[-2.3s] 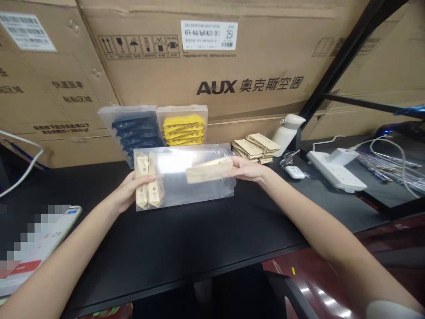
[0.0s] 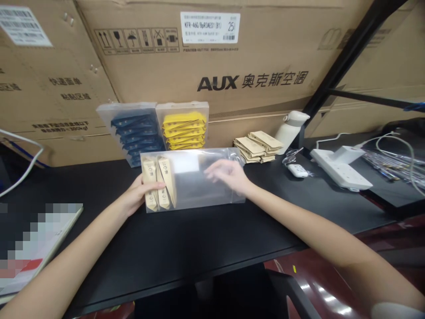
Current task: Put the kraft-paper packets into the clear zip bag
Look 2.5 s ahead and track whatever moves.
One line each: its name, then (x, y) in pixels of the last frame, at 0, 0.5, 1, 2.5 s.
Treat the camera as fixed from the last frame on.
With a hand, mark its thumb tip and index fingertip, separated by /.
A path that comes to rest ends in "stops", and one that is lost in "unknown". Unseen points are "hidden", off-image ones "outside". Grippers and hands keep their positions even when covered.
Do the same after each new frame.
clear plastic zip bag: (193, 179) (179, 172) (180, 173) (182, 174)
kraft-paper packet: (168, 181) (158, 175) stops
kraft-paper packet: (250, 145) (250, 145) (247, 145) (237, 148)
left hand: (167, 184)/(166, 173) (156, 175)/(157, 168) stops
right hand: (212, 171)/(209, 172) (234, 151)/(237, 140) (238, 152)/(242, 143) (243, 139)/(243, 139)

